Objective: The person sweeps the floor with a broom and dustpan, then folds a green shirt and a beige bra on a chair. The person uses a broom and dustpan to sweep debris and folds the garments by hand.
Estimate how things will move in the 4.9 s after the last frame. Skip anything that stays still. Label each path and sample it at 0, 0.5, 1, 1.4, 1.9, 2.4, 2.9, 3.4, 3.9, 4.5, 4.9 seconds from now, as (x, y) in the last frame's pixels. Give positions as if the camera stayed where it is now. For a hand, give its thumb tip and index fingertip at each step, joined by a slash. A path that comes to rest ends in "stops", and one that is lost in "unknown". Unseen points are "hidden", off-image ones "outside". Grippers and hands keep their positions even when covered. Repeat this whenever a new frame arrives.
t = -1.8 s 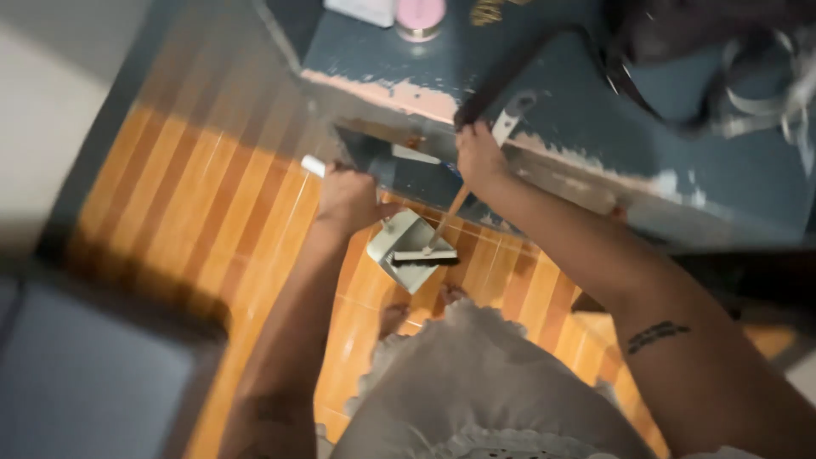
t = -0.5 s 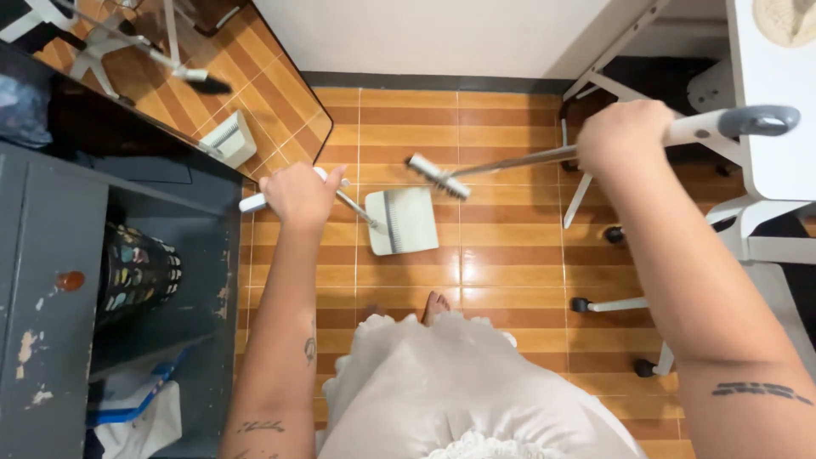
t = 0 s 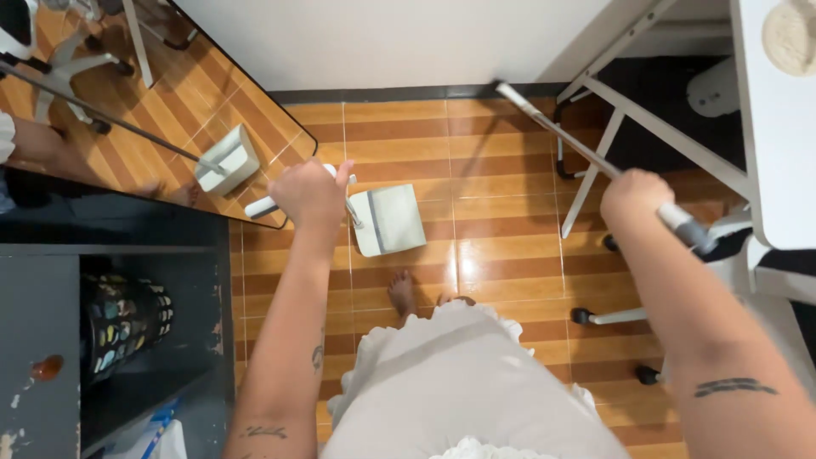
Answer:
broom with white and grey handle: (580, 149) (502, 154) (462, 210) (567, 169) (479, 207) (581, 210) (484, 240) (565, 303) (509, 318) (500, 395) outside
long-handled white dustpan: (388, 219) (362, 200) (373, 201) (373, 195) (373, 195) (376, 192) (376, 197) (382, 215) (399, 236) (433, 296) (442, 320)
left hand: (351, 162)/(321, 186) (320, 156)/(300, 179) (337, 141)/(312, 157) (333, 140)/(309, 146) (339, 131)/(313, 136) (311, 148)/(280, 153) (349, 133)/(317, 134) (356, 155)/(326, 150) (382, 161)/(345, 165) (431, 226)/(401, 219) (456, 235)/(422, 220)
right hand: (622, 200)/(627, 204) (524, 212)/(525, 211) (515, 238)/(509, 229) (593, 212)/(595, 220) (537, 240)/(532, 227) (597, 240)/(593, 247) (532, 283)/(527, 270) (571, 367)/(569, 355) (552, 391)/(543, 380) (484, 445)/(486, 430) outside

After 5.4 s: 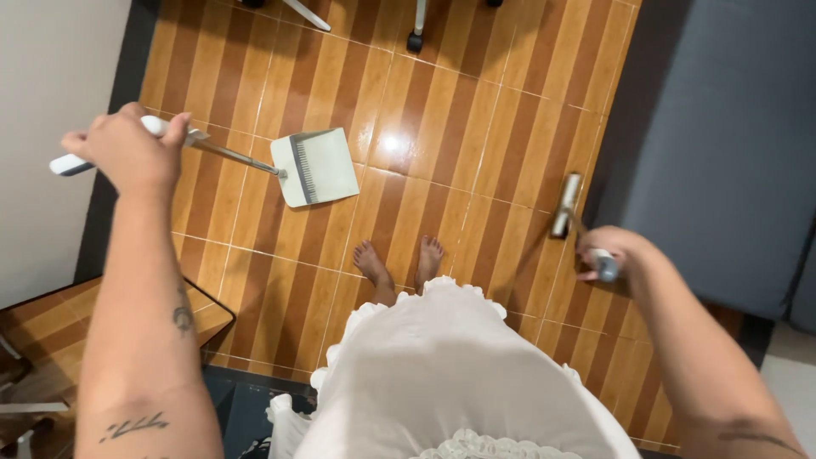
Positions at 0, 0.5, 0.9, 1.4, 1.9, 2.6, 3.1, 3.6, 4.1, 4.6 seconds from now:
broom with white and grey handle: (578, 227) (400, 214) (526, 226) (463, 246) (408, 205) (506, 154) (460, 163) (668, 36) (582, 97) (682, 73)
long-handled white dustpan: (315, 167) (309, 168) (299, 169) (293, 174) (287, 181) (315, 111) (312, 108) (433, 56) (510, 36) (498, 40)
left hand: (189, 110)/(155, 131) (226, 86)/(193, 103) (210, 78)/(173, 91) (232, 83)/(198, 98) (223, 94)/(189, 96) outside/(200, 16) outside outside outside outside
right hand: (578, 258)/(574, 254) (436, 253)/(432, 253) (572, 290)/(567, 277) (470, 290)/(470, 289) (453, 249)/(457, 245) (492, 197)/(490, 203) (501, 215)/(494, 202) (657, 97)/(666, 105) (614, 172)/(609, 152) (746, 137)/(730, 136)

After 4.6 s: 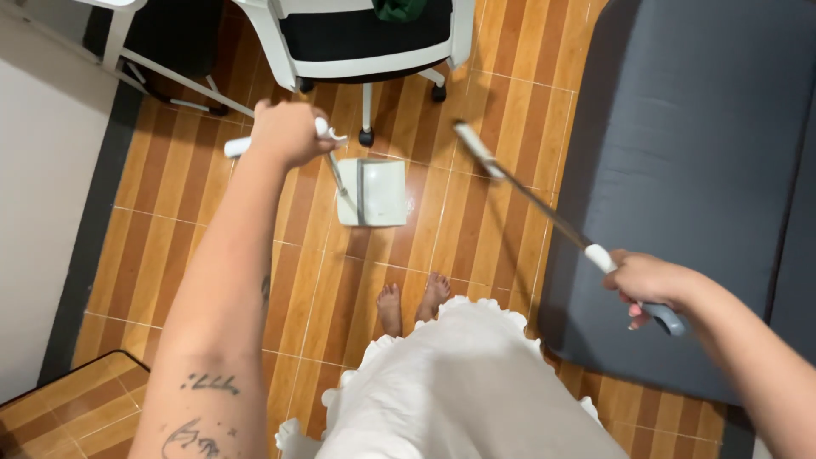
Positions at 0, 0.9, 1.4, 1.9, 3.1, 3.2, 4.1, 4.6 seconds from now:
broom with white and grey handle: (548, 214) (521, 218) (550, 233) (554, 252) (543, 146) (519, 154) (538, 165) (489, 201)
long-handled white dustpan: (371, 193) (356, 182) (350, 180) (347, 171) (351, 185) (355, 190) (359, 210) (364, 215)
left hand: (340, 144)/(321, 144) (355, 94)/(317, 119) (358, 100)/(316, 119) (355, 98)/(317, 116) (290, 134)/(269, 157) (292, 143)/(272, 168) (299, 148)/(276, 171) (328, 155)/(290, 181)
right hand: (606, 282)/(599, 275) (601, 282)/(603, 287) (574, 247)/(571, 258) (564, 285)/(553, 284) (540, 195)/(541, 191) (523, 191)/(520, 186) (550, 190)/(548, 189) (523, 228)/(515, 222)

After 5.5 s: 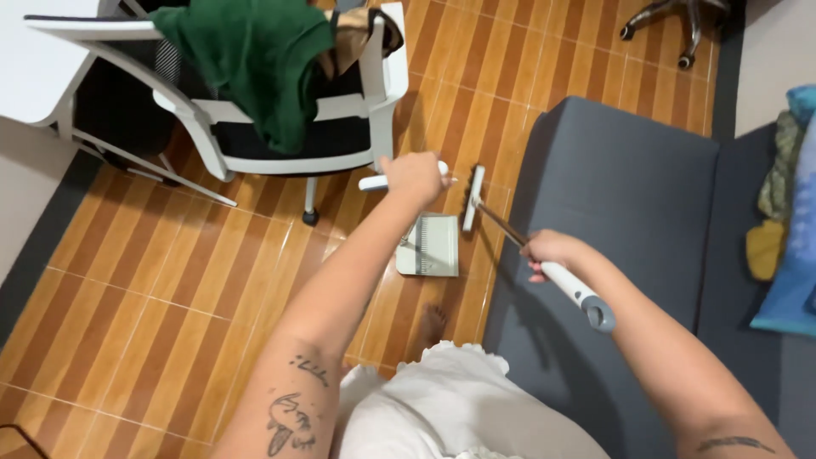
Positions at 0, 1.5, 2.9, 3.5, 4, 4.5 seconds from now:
broom with white and grey handle: (510, 232) (509, 212) (486, 224) (483, 215) (470, 208) (473, 213)
long-handled white dustpan: (428, 245) (454, 242) (450, 246) stops
left hand: (447, 181)/(439, 168) (510, 169)/(523, 159) (512, 160)/(520, 135) (491, 162)/(517, 128) (478, 155)/(478, 117) (487, 154)/(506, 115)
right hand: (523, 254)/(521, 253) (535, 174)/(521, 189) (494, 189)/(500, 194) (483, 199)/(502, 179) (454, 211)/(497, 192) (483, 202)/(494, 195)

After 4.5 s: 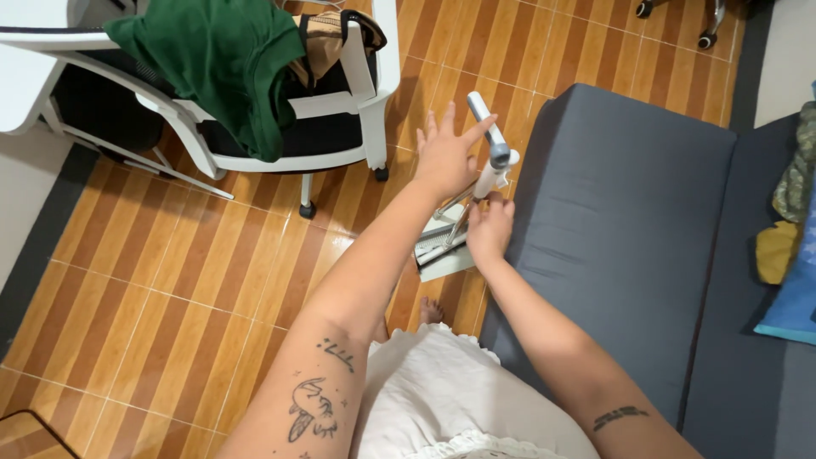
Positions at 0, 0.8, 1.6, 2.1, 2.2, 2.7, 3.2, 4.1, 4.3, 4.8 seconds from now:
broom with white and grey handle: (468, 212) (485, 212) (481, 196) (468, 209) stops
white and black office chair: (274, 102) (274, 102) (274, 102) (274, 102) (274, 102) (269, 104) (274, 121) (268, 179) (273, 192) (266, 222)
green shirt: (219, 61) (219, 61) (219, 61) (219, 61) (219, 61) (228, 69) (228, 97) (222, 193) (229, 217) (216, 277)
left hand: (474, 160)/(494, 118) (495, 163)/(505, 141) (463, 154)/(480, 109) (255, 74)/outside (229, 81)/(189, 5) (174, 82)/(140, 18) (141, 65)/(155, 60) (138, 184)/(146, 165) (162, 215)/(150, 193) (147, 290)/(129, 261)
right hand: (474, 206)/(485, 198) (494, 197)/(512, 180) (452, 215)/(469, 197) (302, 101)/(277, 27) (283, 86)/(247, 7) (297, 58)/(286, 31) (293, 87)/(280, 65) (297, 180)/(288, 171) (306, 202)/(294, 192) (292, 265)/(268, 247)

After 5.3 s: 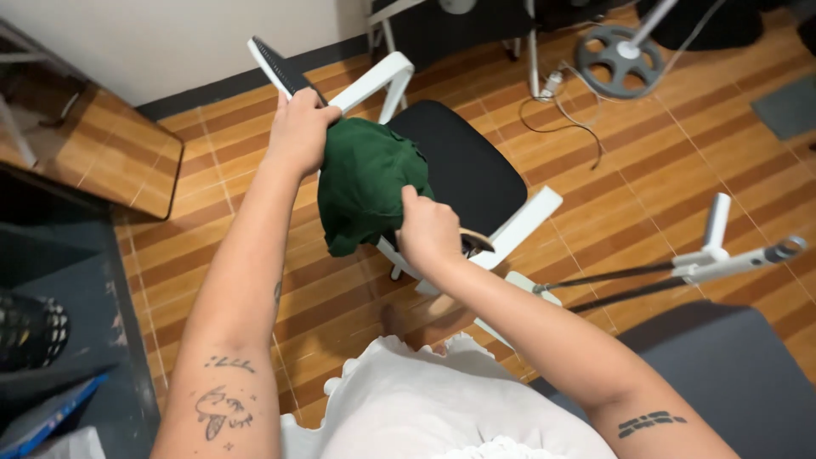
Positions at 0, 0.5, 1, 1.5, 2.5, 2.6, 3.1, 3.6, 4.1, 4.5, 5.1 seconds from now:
white and black office chair: (427, 185) (376, 167) (360, 151) (332, 124) (257, 74) (255, 60) (249, 7) outside outside outside outside
green shirt: (367, 181) (286, 101) (295, 28) (266, 20) outside outside outside outside outside outside outside
left hand: (323, 125)/(338, 123) (241, 88)/(243, 64) (246, 67)/(233, 30) (183, 27)/outside outside outside outside outside outside outside outside
right hand: (406, 228)/(410, 202) (264, 165)/(282, 153) (285, 89)/(304, 57) (299, 11)/outside outside outside outside outside outside outside outside

